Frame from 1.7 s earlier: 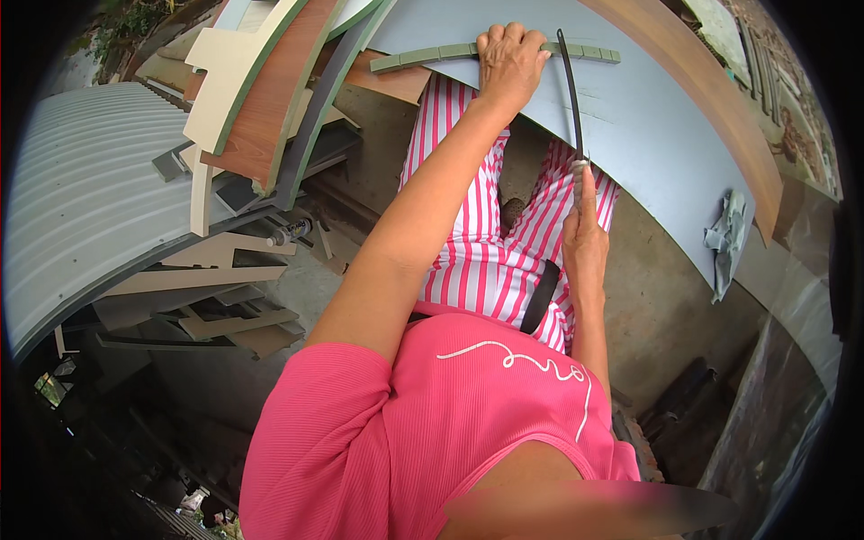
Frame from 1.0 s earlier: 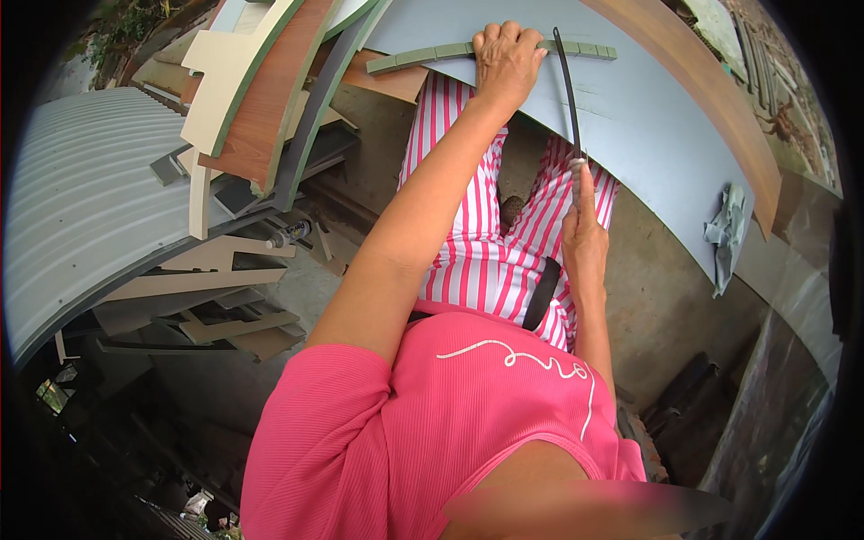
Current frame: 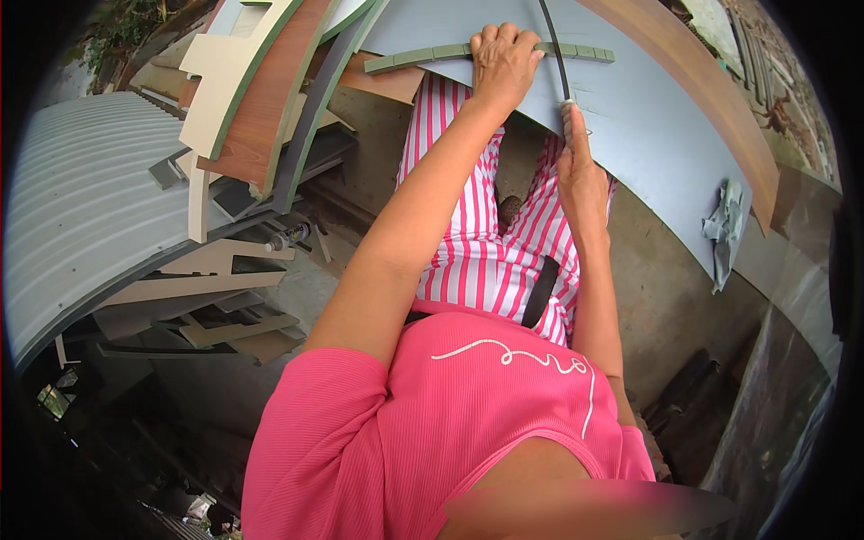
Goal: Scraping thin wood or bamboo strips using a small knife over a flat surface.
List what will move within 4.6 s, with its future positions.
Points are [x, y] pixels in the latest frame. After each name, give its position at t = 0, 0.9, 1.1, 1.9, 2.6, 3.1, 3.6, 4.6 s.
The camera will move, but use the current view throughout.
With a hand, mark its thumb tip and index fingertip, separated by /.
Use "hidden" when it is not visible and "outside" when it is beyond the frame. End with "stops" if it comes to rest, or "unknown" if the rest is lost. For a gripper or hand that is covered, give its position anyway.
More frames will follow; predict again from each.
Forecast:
small hacksaw with dark frame: [563, 73] [562, 83] [571, 119] [566, 104] [564, 103] [571, 106] [559, 60] [570, 120]
right hand: [567, 156]/[577, 112] [566, 165]/[576, 120] [572, 205]/[585, 162] [571, 189]/[583, 145] [568, 191]/[579, 147] [573, 192]/[585, 147] [570, 136]/[576, 89] [572, 210]/[584, 165]

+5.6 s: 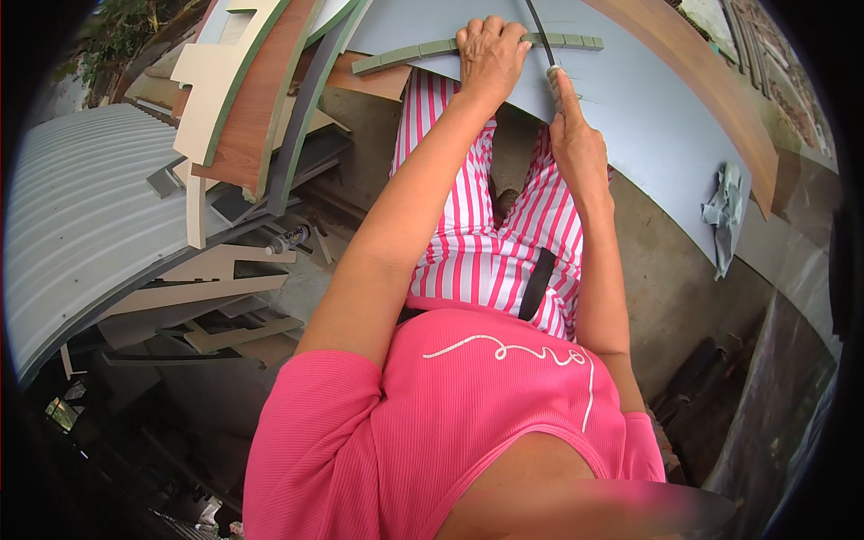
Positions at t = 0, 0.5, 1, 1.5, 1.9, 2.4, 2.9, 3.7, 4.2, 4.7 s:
small hacksaw with dark frame: [545, 43] [559, 107] [556, 91] [546, 43] [559, 114] [555, 91] [546, 43] [550, 59] [550, 58] [559, 109]
right hand: [562, 119]/[563, 74] [568, 200]/[575, 152] [565, 175]/[571, 130] [558, 119]/[560, 75] [567, 204]/[576, 159] [562, 175]/[567, 129] [560, 119]/[564, 75] [561, 139]/[566, 95] [561, 137]/[566, 92] [568, 201]/[574, 155]

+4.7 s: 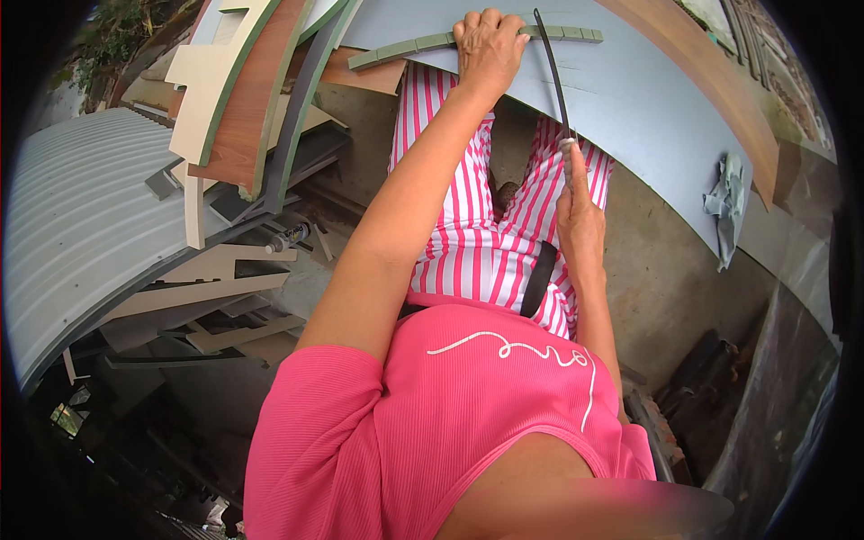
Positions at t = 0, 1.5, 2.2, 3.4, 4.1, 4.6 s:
small hacksaw with dark frame: [562, 103] [555, 69] [557, 78] [566, 105] [564, 105] [554, 59]
notched green wood strip: hidden [475, 37] [473, 36] [409, 49] [470, 36] [476, 37]
right hand: [570, 196]/[577, 149] [565, 151]/[571, 106] [567, 165]/[571, 116] [571, 190]/[579, 143] [570, 192]/[578, 145] [567, 136]/[573, 89]

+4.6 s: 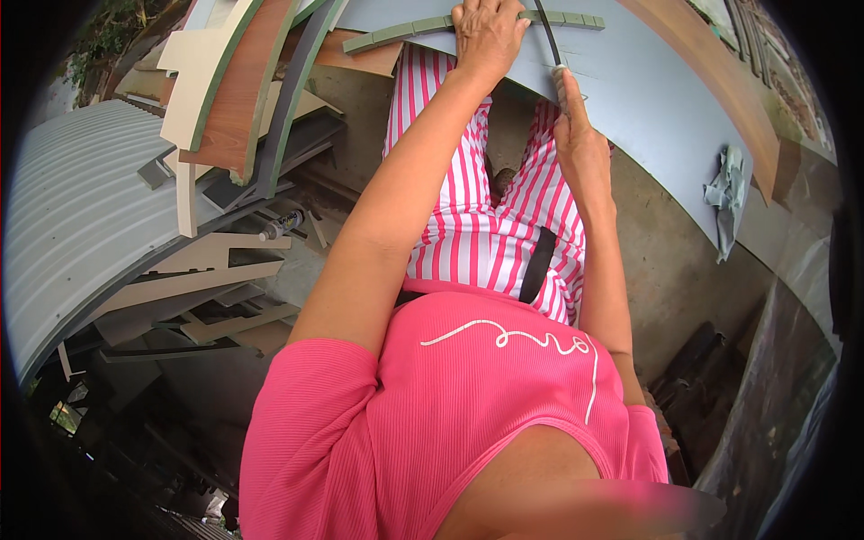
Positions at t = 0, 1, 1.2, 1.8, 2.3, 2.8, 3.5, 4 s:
small hacksaw with dark frame: [552, 40] [558, 36] [552, 26] [555, 30] [556, 58] [550, 34] [546, 29] [545, 26]
notched green wood strip: [471, 19] [482, 25] [410, 17] [415, 14] [398, 18] [426, 10] stops
left hand: [526, 22]/[517, 13] [541, 33]/[532, 22] [526, 9]/[518, 1] [527, 7]/outside [522, 8]/[515, 1] stops
right hand: [565, 119]/[571, 71] [567, 108]/[572, 63] [563, 80]/[564, 35] [566, 84]/[565, 37] [563, 144]/[571, 94] [560, 82]/[560, 38] [560, 82]/[556, 37] [558, 68]/[557, 33]

